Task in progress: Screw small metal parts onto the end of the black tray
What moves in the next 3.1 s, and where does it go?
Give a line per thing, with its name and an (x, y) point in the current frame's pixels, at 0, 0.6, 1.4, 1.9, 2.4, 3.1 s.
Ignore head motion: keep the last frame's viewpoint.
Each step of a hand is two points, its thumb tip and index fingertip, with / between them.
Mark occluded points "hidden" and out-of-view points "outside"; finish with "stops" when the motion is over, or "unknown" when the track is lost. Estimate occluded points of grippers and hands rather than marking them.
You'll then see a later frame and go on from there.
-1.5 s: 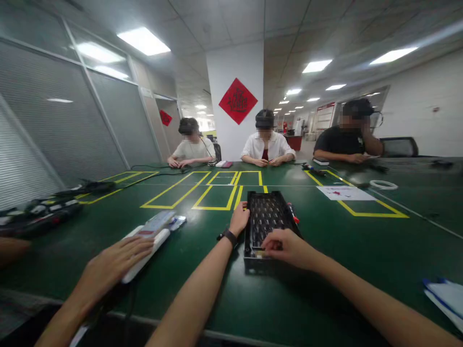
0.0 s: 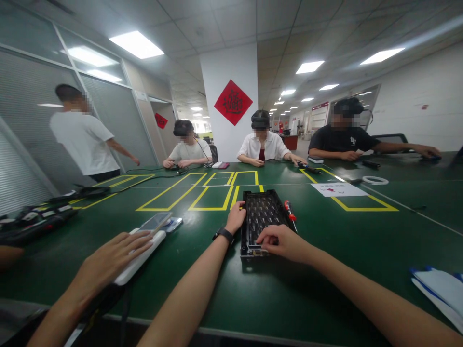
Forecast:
small brass metal plate: (257, 252) (256, 251) (256, 251) (260, 244) stops
left hand: (133, 252)/(146, 245) (127, 256)/(135, 244) (145, 213)/(156, 220) (153, 208)/(164, 218) (147, 214)/(166, 217) (166, 218)/(181, 220)

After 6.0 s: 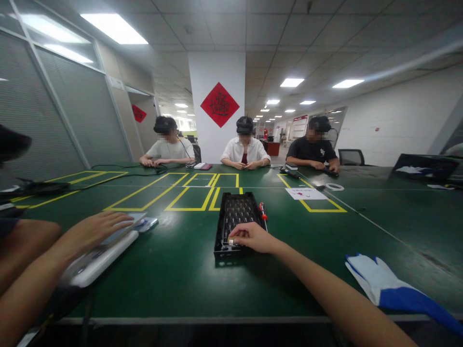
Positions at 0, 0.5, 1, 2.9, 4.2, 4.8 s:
blue and white work glove: (391, 287) (391, 287) (391, 287) hidden (339, 267) (339, 267)

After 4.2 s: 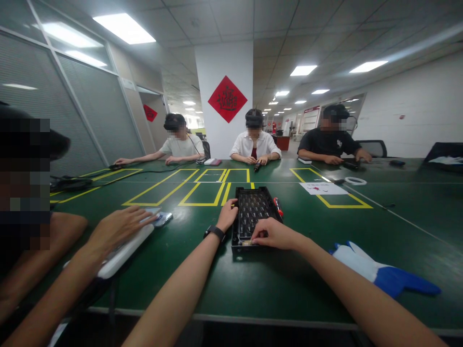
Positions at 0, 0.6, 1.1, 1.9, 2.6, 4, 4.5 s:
right hand: (255, 243)/(252, 242) (254, 244)/(249, 234) (254, 244)/(250, 236) (256, 245)/(252, 241) (314, 210)/(314, 218) (254, 241)/(250, 234) (254, 240)/(251, 237)

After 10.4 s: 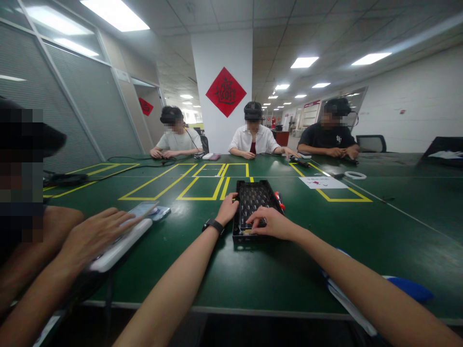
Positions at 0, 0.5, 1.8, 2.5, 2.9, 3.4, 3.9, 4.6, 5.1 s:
right hand: (253, 233)/(248, 225) (253, 234)/(251, 231) stops

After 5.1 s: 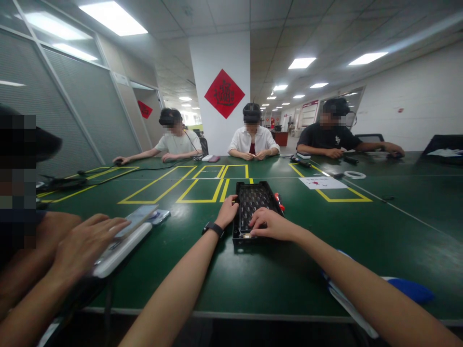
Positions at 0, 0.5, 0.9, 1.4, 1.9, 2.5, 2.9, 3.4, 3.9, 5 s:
red-handled screwdriver: (280, 204) (280, 204) (280, 204) (280, 204) (280, 204) (280, 204) (279, 199) (299, 198) (301, 193) (307, 195)
left hand: (236, 204)/(238, 196) (236, 204)/(239, 196) (236, 204)/(238, 196) (236, 204)/(238, 196) (235, 204)/(238, 196) (236, 204)/(238, 196) (236, 204)/(239, 197) (236, 205)/(239, 197) (236, 205)/(240, 196) (341, 336)/(352, 294)
right hand: (253, 234)/(252, 234) (255, 218)/(254, 216) (253, 218)/(252, 218) (245, 233)/(244, 233) (244, 232)/(243, 232) (255, 229)/(257, 229) (274, 196)/(278, 198) (302, 190)/(297, 197) (314, 191)/(305, 191) (312, 192)/(309, 192)

